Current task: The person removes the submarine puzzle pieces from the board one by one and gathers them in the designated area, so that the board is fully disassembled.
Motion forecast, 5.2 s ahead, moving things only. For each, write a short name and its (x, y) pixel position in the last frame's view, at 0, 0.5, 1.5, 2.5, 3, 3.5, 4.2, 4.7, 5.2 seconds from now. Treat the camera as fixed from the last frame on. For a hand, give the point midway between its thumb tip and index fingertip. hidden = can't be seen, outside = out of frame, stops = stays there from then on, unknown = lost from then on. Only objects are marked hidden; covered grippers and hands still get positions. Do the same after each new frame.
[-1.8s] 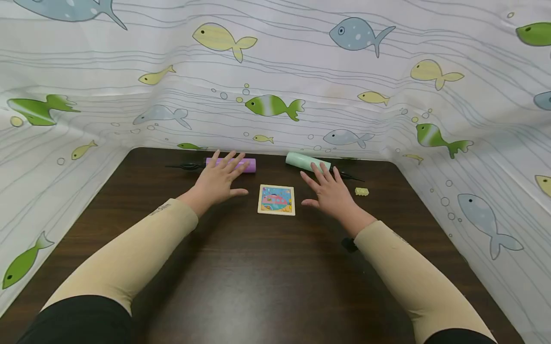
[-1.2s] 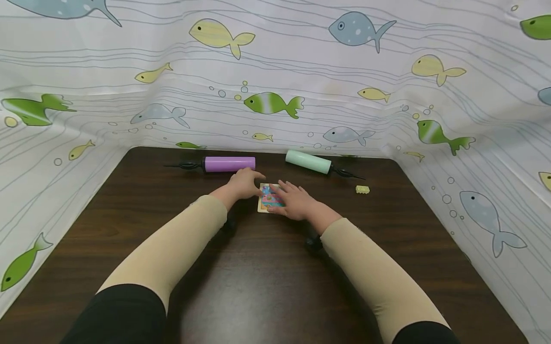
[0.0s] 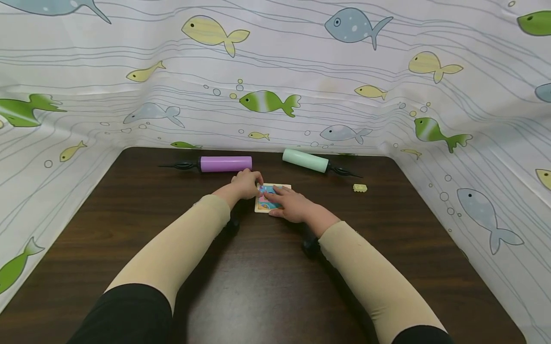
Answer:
blue and pink corner puzzle piece: (263, 189) (262, 189) (266, 188) (170, 186) (160, 192) stops
left hand: (257, 191) (257, 190) (255, 185) (161, 181) (148, 185) (209, 186) (260, 191) stops

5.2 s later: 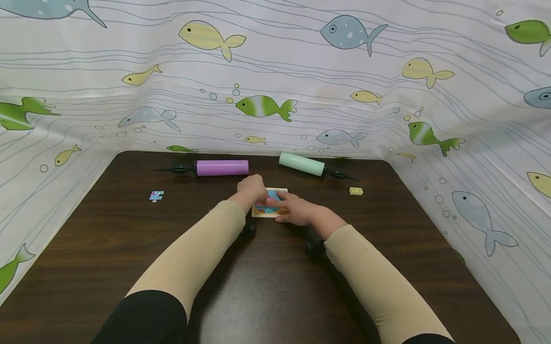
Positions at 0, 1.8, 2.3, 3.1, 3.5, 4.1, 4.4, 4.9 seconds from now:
blue edge puzzle piece: (269, 194) hidden (185, 192) stops

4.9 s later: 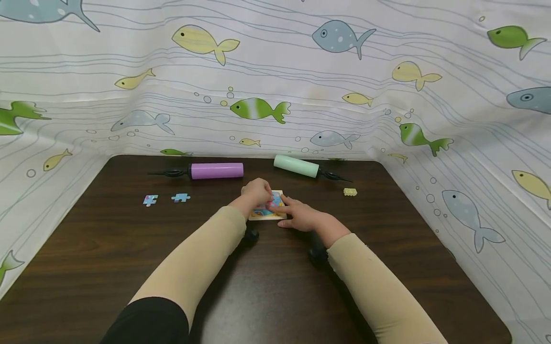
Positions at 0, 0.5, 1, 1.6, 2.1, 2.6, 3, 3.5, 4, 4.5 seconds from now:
light blue corner puzzle piece: (275, 196) (257, 192) (213, 195) (210, 196) stops
left hand: (266, 199) (245, 192) (201, 197) (218, 192) (248, 205) (248, 205) (248, 205) (248, 201) stops

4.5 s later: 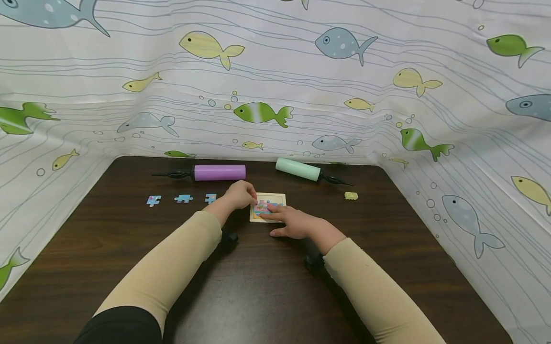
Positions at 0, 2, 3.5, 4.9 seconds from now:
pink edge puzzle piece: (261, 204) (146, 222) stops
left hand: (250, 200) (143, 203) (261, 207) (260, 207)

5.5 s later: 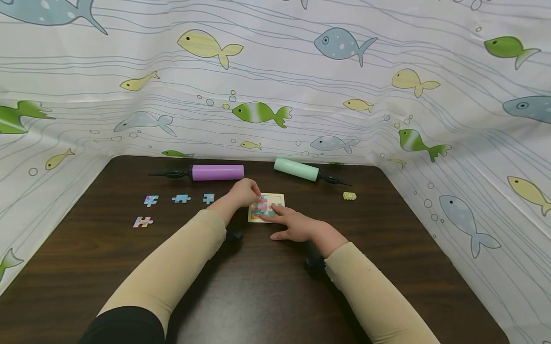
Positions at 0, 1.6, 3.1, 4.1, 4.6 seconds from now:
pink and blue center puzzle piece: (262, 202) (176, 221) stops
left hand: (254, 200) (164, 212) (265, 210) (265, 209) (264, 204)

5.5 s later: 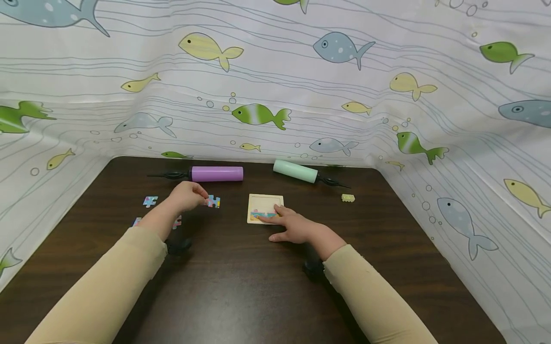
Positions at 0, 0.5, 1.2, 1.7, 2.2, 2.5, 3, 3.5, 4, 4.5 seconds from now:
pink, blue and yellow puzzle piece: (214, 202) (202, 219) stops
blue and orange corner puzzle piece: (256, 215) (256, 215) (256, 215) (258, 215) (259, 215) (259, 215) (259, 216) (258, 216) (256, 214) (219, 213)
left hand: (202, 201) (189, 219) (211, 213) (249, 214) (249, 216) (249, 217) (249, 217) (248, 217) (247, 211) (211, 210)

